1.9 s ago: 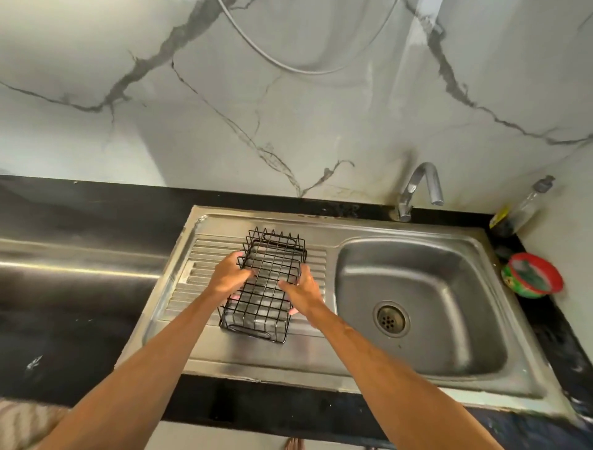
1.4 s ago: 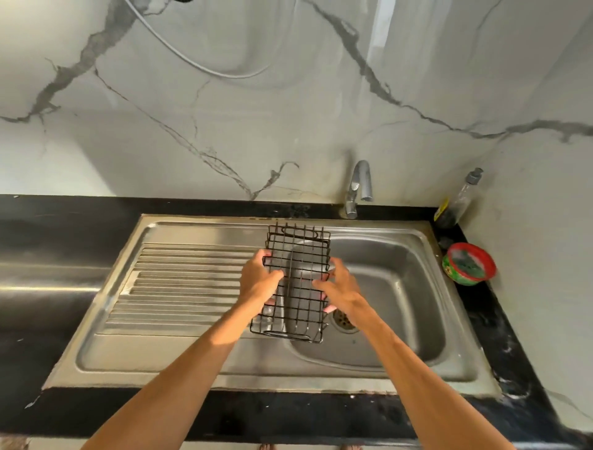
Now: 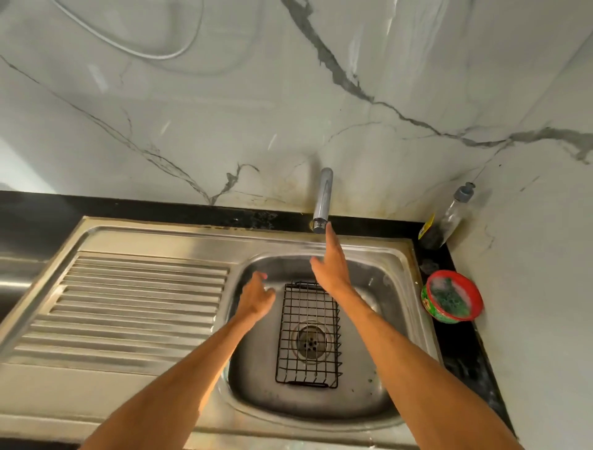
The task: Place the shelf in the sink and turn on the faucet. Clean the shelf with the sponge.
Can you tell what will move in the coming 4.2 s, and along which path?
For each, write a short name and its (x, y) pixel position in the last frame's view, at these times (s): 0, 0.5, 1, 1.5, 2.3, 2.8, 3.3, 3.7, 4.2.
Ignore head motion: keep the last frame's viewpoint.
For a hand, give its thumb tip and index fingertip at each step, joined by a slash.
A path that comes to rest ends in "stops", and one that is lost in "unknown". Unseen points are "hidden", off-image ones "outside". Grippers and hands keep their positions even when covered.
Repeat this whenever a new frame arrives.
green sponge: (449, 298) (449, 298) (449, 298) (444, 293) (463, 290) (457, 290) (451, 284) (395, 293) (350, 305)
chrome faucet lever: (318, 224) (313, 225) (306, 227) stops
left hand: (270, 291)/(266, 278) (264, 275)/(262, 258) (297, 298)/(300, 288) (362, 300)/(366, 292) (337, 304)/(342, 295) (325, 326)/(316, 301) (338, 324)/(317, 307) (331, 323)/(314, 296) (320, 322)/(310, 288)
right hand: (314, 258)/(328, 223) (311, 251)/(299, 220) (346, 294)/(336, 278) (448, 297)/(452, 283) (464, 280)/(462, 271) (465, 285)/(460, 278) (460, 279)/(456, 271) (401, 289)/(396, 276) (345, 314)/(339, 306)

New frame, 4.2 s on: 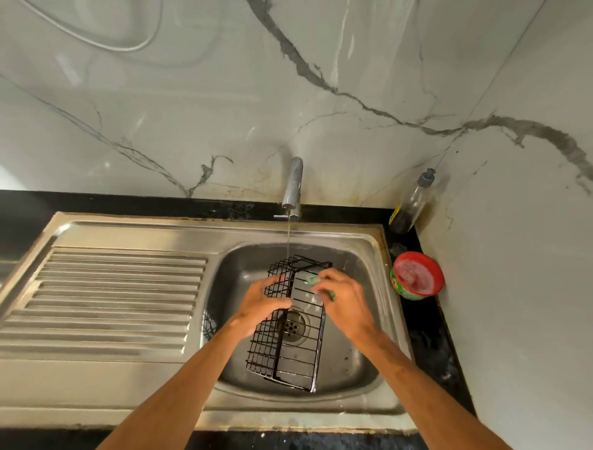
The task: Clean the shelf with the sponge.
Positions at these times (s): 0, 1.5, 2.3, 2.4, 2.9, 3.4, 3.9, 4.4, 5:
black wire basket shelf: (288, 324) (277, 284) (269, 279) (273, 278) (274, 274) (271, 275) (289, 280) (274, 276) (289, 278)
green sponge: (321, 286) (248, 265) (263, 261) (280, 263) (281, 258) (315, 262) (233, 257) (264, 260) (350, 278)
left hand: (294, 304)/(285, 273) (270, 290)/(237, 295) (269, 293)/(242, 293) (274, 292)/(242, 290) (275, 287)/(236, 293) (272, 290)/(241, 290) (255, 288)/(259, 289) (267, 291)/(240, 290) (263, 292)/(268, 300)
right hand: (317, 294)/(311, 287) (265, 281)/(246, 263) (272, 282)/(257, 265) (293, 278)/(280, 262) (292, 269)/(277, 259) (327, 273)/(314, 258) (249, 270)/(229, 260) (282, 264)/(268, 251) (348, 278)/(355, 263)

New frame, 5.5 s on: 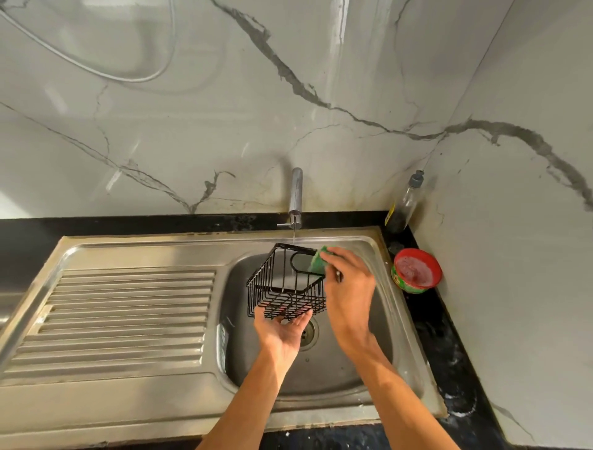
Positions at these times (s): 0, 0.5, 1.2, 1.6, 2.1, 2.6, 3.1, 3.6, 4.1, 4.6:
black wire basket shelf: (290, 282) (287, 286) (291, 283) (286, 277) (276, 276) (279, 278) (280, 283) (274, 279) (273, 278) (285, 288)
green sponge: (320, 261) (275, 259) (263, 261) (280, 277) (299, 270) (308, 274) (348, 278) (328, 279) (325, 274) (314, 267)
left hand: (268, 299)/(288, 300) (254, 307)/(280, 310) (254, 305)/(282, 300) (261, 288)/(280, 285) (256, 292)/(274, 287) (255, 295)/(275, 293) (259, 300)/(274, 298) (256, 296)/(284, 299) (253, 298)/(287, 310) (268, 325)/(277, 324)
right hand: (328, 268)/(322, 253) (291, 276)/(271, 266) (272, 274)/(257, 265) (290, 292)/(279, 286) (310, 290)/(293, 280) (322, 283)/(304, 273) (357, 283)/(350, 267) (303, 307)/(315, 240) (303, 293)/(309, 271) (292, 284)/(297, 274)

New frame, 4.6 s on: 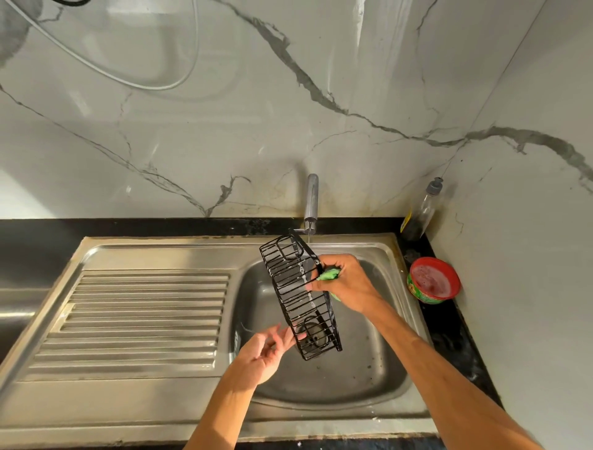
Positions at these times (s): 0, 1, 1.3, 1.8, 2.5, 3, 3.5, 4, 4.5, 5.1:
black wire basket shelf: (300, 295) (321, 318) (309, 320) (307, 309) (318, 300) (315, 293) (312, 283) (312, 283) (311, 280) (304, 282)
green sponge: (329, 275) (321, 279) (324, 273) (328, 288) (303, 305) (324, 270) (311, 269) (328, 254) (326, 250) (352, 243)
left hand: (281, 331)/(290, 330) (305, 313)/(297, 270) (304, 311)/(290, 282) (287, 303)/(259, 277) (298, 299)/(271, 278) (298, 301)/(270, 275) (294, 287)/(267, 268) (292, 285)/(263, 265) (291, 280)/(267, 269) (274, 285)/(262, 278)
right hand: (307, 291)/(312, 281) (309, 305)/(307, 293) (308, 298)/(304, 277) (327, 307)/(329, 275) (292, 302)/(284, 290) (321, 275)/(316, 260) (314, 276)/(310, 265) (333, 264)/(326, 254) (328, 258)/(321, 247) (356, 253)/(349, 237)

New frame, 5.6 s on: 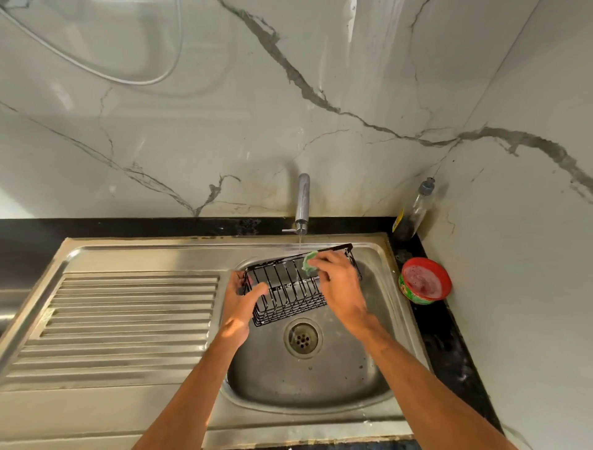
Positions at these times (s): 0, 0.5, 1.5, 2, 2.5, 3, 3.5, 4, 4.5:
black wire basket shelf: (298, 285) (307, 286) (294, 276) (289, 291) (282, 302) (298, 311) (306, 305) (310, 292) (301, 292)
green sponge: (310, 261) (282, 255) (290, 281) (331, 261) (349, 268) (339, 258) (326, 261) (293, 270) (311, 259)
left hand: (272, 287)/(258, 278) (279, 283)/(265, 270) (264, 277)/(248, 268) (252, 296)/(243, 288) (230, 316)/(239, 313) (241, 321)/(235, 308) (307, 316)/(279, 265) (312, 316)/(286, 270) (306, 314)/(279, 267)
right hand: (321, 274)/(309, 261) (292, 261)/(281, 251) (306, 287)/(294, 280) (340, 264)/(334, 252) (350, 274)/(346, 263) (341, 268)/(339, 256) (330, 267)/(326, 256) (305, 279)/(287, 266) (325, 276)/(309, 260)

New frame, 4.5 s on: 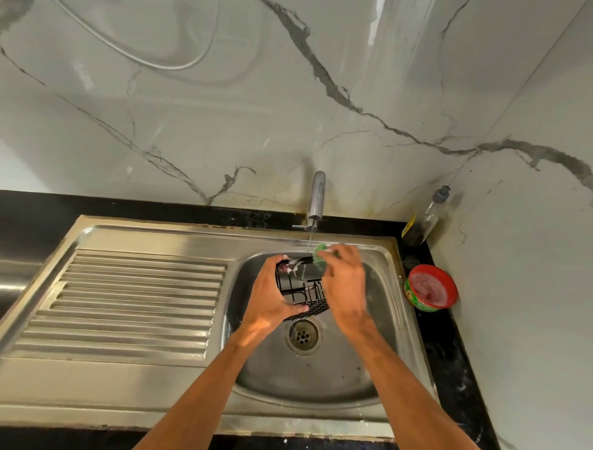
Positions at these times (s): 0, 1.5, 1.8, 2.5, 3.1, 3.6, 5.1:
black wire basket shelf: (308, 288) (294, 296) (296, 299) (294, 286) (291, 283) (286, 283) (295, 301)
green sponge: (321, 256) (322, 266) (305, 267) (267, 274) (262, 288) (300, 285) (321, 265)
left hand: (312, 309)/(287, 261) (297, 285)/(256, 274) (273, 284)/(242, 293) (261, 297)/(250, 296) (252, 285)/(254, 300) (247, 289)/(247, 301) (240, 306)/(240, 299)
right hand: (333, 273)/(318, 256) (328, 271)/(325, 255) (306, 277)/(305, 262) (277, 285)/(266, 277) (276, 308)/(258, 293) (312, 305)/(297, 288) (327, 266)/(318, 256)

